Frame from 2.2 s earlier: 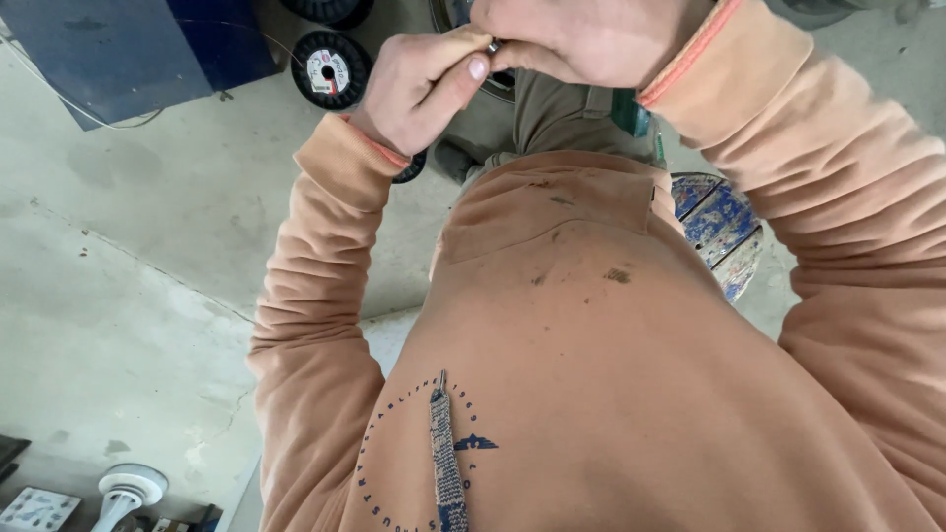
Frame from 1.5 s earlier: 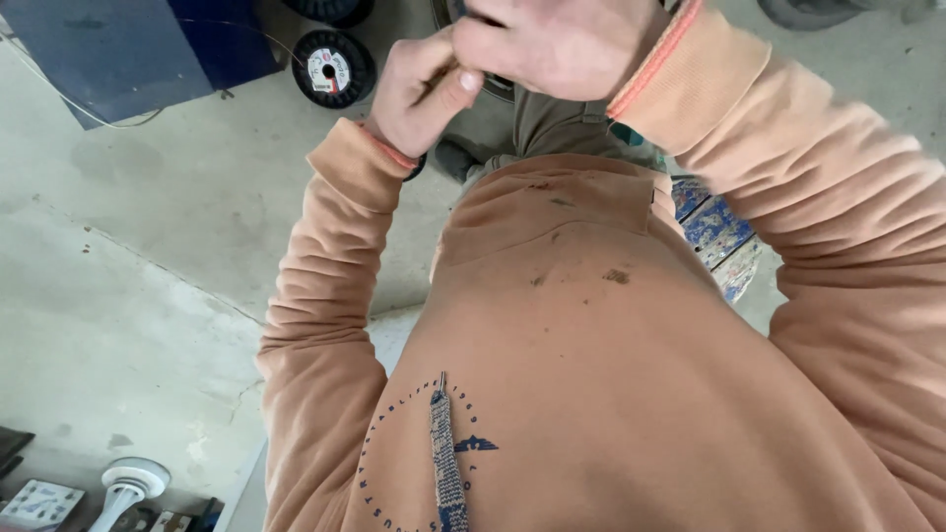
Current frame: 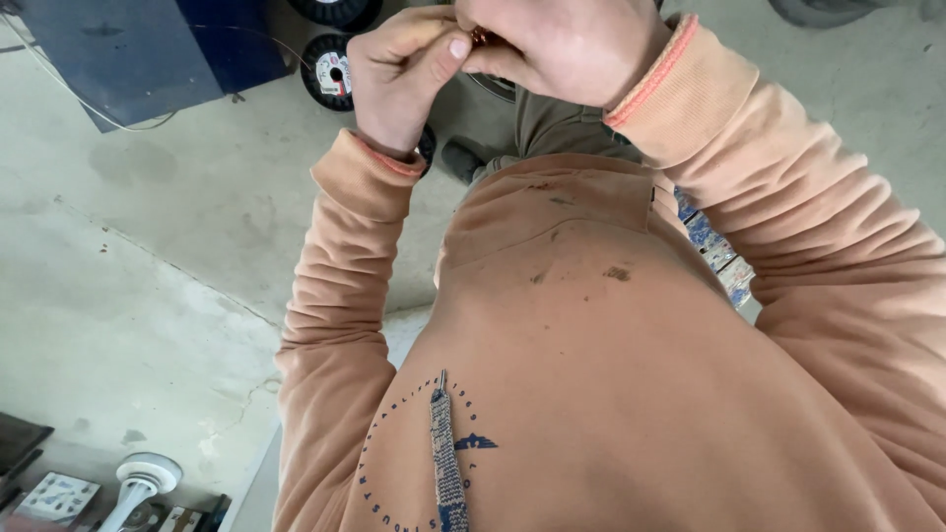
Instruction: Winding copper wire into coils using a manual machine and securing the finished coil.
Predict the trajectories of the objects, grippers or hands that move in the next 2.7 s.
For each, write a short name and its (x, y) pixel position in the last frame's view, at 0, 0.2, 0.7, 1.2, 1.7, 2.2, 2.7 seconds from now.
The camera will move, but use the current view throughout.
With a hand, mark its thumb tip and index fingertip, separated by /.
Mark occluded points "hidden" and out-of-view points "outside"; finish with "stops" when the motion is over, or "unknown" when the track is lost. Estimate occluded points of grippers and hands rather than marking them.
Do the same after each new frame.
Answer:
copper wire coil bundle: (477, 35) (479, 45) (483, 25) (498, 12) (493, 7) (501, 22) hidden
left hand: (463, 45)/(468, 33) (476, 61)/(469, 41) (478, 46)/outside (533, 90)/outside (477, 26)/outside (492, 39)/(485, 4) (487, 37)/outside
right hand: (472, 57)/(491, 29) (477, 67)/(485, 32) (500, 47)/(503, 19) (515, 23)/(510, 8) (507, 36)/(511, 5) (518, 44)/(513, 9) (508, 28)/(491, 9)

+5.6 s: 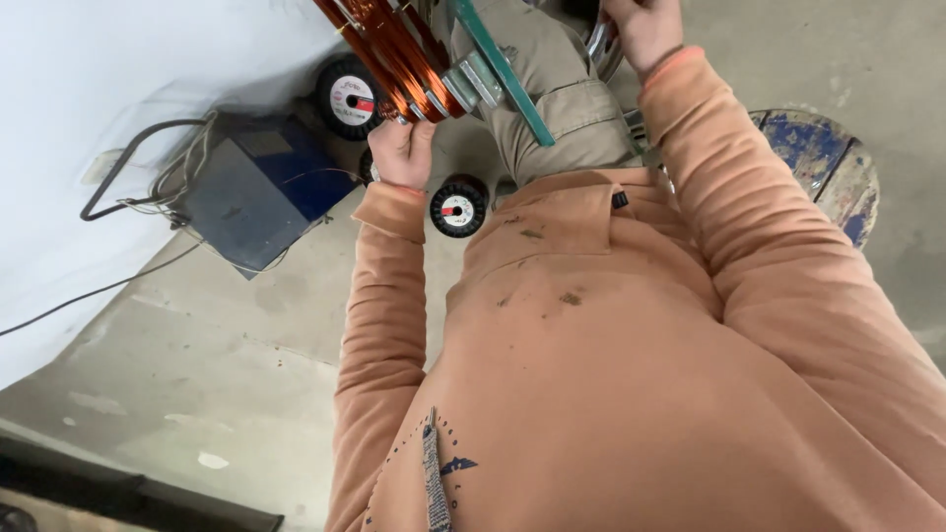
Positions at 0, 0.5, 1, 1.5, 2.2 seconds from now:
copper wire coil bundle: (392, 52) (404, 44) (414, 48) (396, 57) (397, 49)
green rotating winding frame: (495, 66) (486, 51) (470, 45) (465, 46) (457, 33)
left hand: (432, 115)/(432, 104) (369, 114)/(407, 89) (373, 90)/(422, 50) (327, 39)/(352, 12) (390, 53)/(402, 34)

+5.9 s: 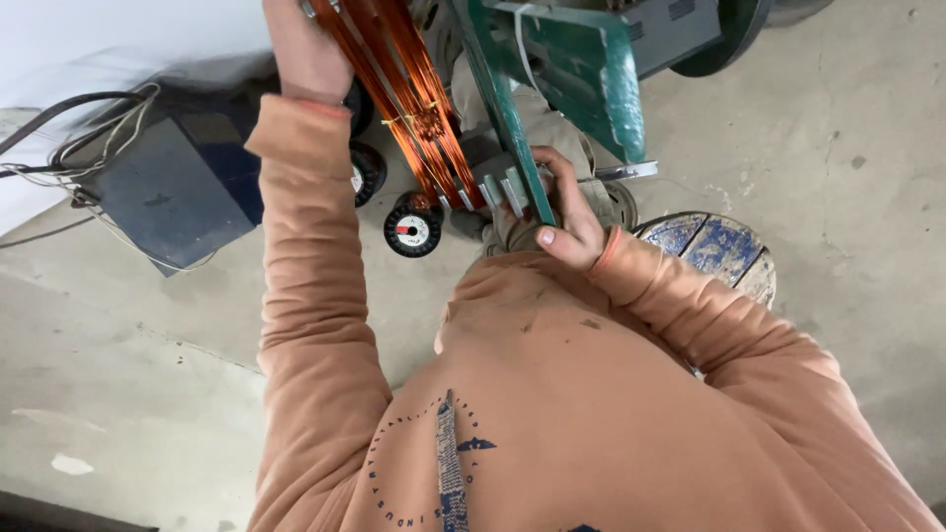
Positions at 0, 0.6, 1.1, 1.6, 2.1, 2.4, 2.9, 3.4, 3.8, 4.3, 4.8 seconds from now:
copper wire coil bundle: (402, 96) (404, 92) (408, 92) (398, 80) (393, 90) (390, 97) (363, 66) (371, 82) (378, 86) (381, 94) (363, 86)
green rotating winding frame: (517, 96) (502, 118) (511, 116) (501, 104) (516, 112) (526, 128) (507, 101) (514, 116) stops
silver wrench: hidden hidden (630, 55) (716, 158) (602, 134) (597, 144) (588, 163) (584, 151) (577, 144) (571, 145) (571, 137)
left hand: (349, 1)/outside (438, 158)/(418, 104) (451, 160)/(425, 105) (445, 157)/(408, 111) (454, 176)/(421, 127) (451, 173)/(426, 141) (450, 162)/(430, 130) (448, 159)/(432, 126) (460, 164)/(435, 128) (454, 162)/(438, 125) (451, 158)/(430, 122)
right hand: (543, 237)/(529, 149) (587, 63)/(618, 49) (648, 78)/(633, 68) (680, 170)/(663, 162) (606, 172)/(584, 184) (603, 185)/(568, 200) (604, 185)/(588, 195) (598, 172)/(589, 189) (587, 167)/(581, 179) (590, 166)/(550, 172) (582, 170)/(555, 178)

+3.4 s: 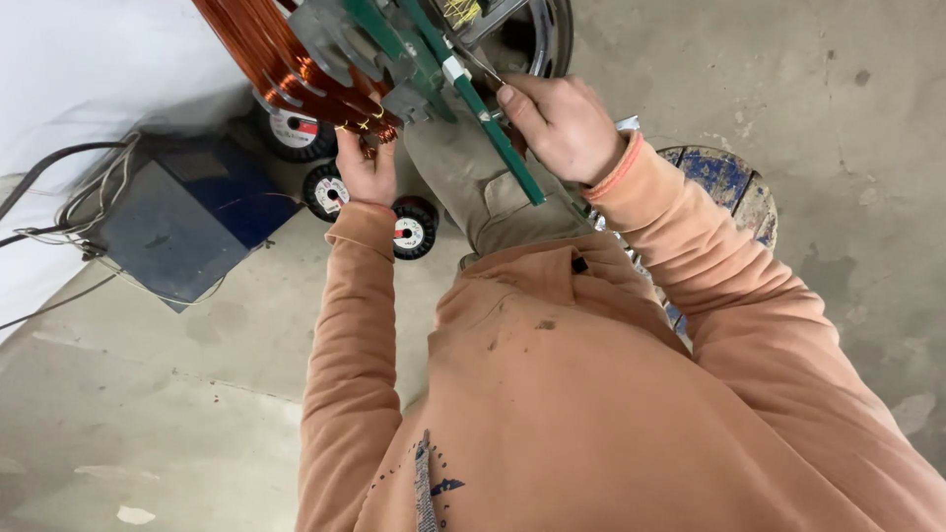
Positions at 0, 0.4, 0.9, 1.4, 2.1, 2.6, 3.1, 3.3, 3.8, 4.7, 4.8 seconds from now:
copper wire coil bundle: (293, 66) (299, 69) (304, 75) (288, 74) (259, 65) (258, 83) (273, 80) (268, 76) (275, 64) (286, 70) (289, 71)
silver wrench: (489, 75) (480, 75) (481, 79) (484, 67) (481, 56) (479, 54) (478, 52) (494, 68) (493, 61) stops
left hand: (389, 132)/(364, 100) (400, 134)/(366, 101) (393, 133)/(369, 97) (393, 131)/(364, 99) (388, 130)/(371, 112) (385, 137)/(365, 111) (388, 143)/(369, 118) (373, 140)/(346, 104) (369, 117)/(367, 102) stops
right hand: (505, 93)/(509, 117) (497, 92)/(502, 111) (504, 94)/(477, 115) (503, 103)/(488, 123) (487, 93)/(482, 95) (418, 29)/(421, 34) (486, 91)/(481, 86) (515, 109)/(499, 113) (521, 95)/(498, 87) (458, 73)/(449, 48) (435, 46)/(425, 23)

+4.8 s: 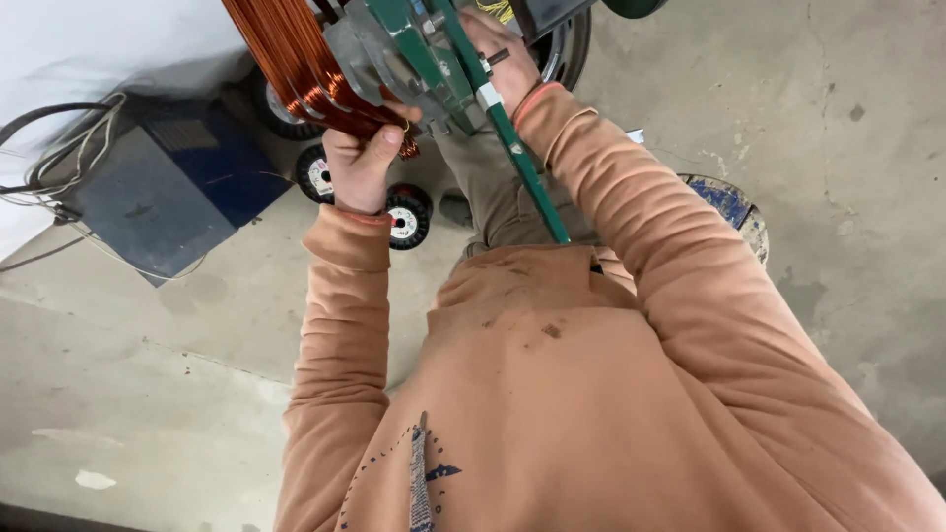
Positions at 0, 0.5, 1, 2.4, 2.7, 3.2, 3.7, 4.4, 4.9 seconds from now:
copper wire coil bundle: (310, 74) (290, 63) (283, 51) (308, 60) (318, 72) (333, 78) (327, 69) stops
green rotating winding frame: (455, 78) (455, 78) (455, 78) (454, 79) (461, 88) (462, 63) (455, 46) (457, 38) (457, 29)
silver wrench: (526, 100) (521, 98) (549, 102) (698, 200) (706, 212) (699, 217) stops
left hand: (397, 129)/(401, 111) (393, 133)/(395, 117) (393, 130)/(398, 115) (376, 108)/(381, 95) (366, 99)/(373, 88) (362, 90)/(376, 80) (353, 71)/(371, 61) (345, 68)/(369, 57) (322, 67)/(351, 50)
right hand: (460, 54)/(452, 29) (516, 127)/(509, 118) (540, 134)/(535, 128) (691, 216)/(706, 218) (687, 221)/(727, 205) (449, 166)/(452, 107) (456, 154)/(440, 107) (451, 141)/(438, 107) (453, 134)/(443, 108)

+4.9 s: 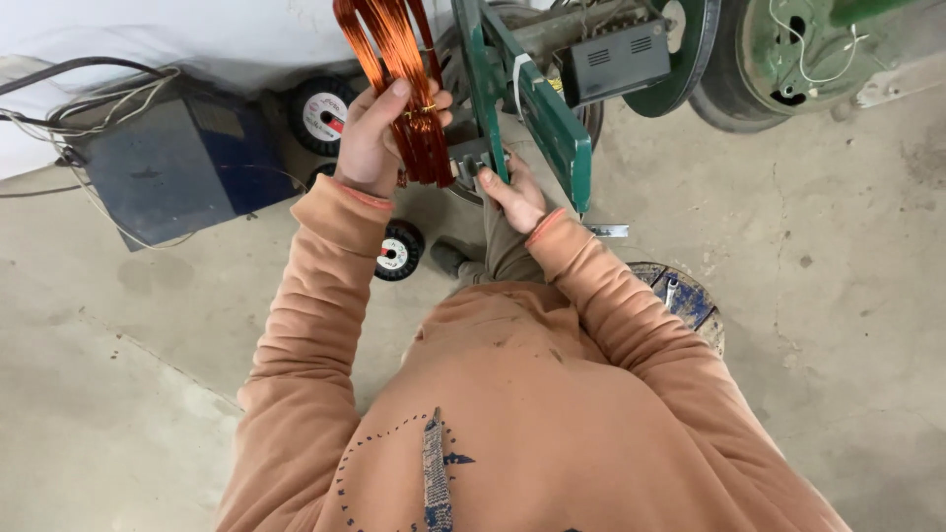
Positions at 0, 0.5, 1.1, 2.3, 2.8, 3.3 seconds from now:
copper wire coil bundle: (396, 86) (378, 90) (359, 93) (290, 161) (283, 277) (298, 305)
green rotating winding frame: (507, 92) (507, 96) (508, 93) (502, 106) (425, 179) (425, 179)
left hand: (398, 84)/(422, 80) (354, 85)/(399, 81) (326, 83)/(379, 80) (237, 149)/(287, 123) (231, 298)/(294, 248) (230, 324)/(295, 267)
right hand: (481, 171)/(475, 151) (483, 174)/(476, 159) (483, 175)/(480, 163) (490, 173)/(489, 171) (452, 302)/(460, 266) (380, 368)/(370, 347)

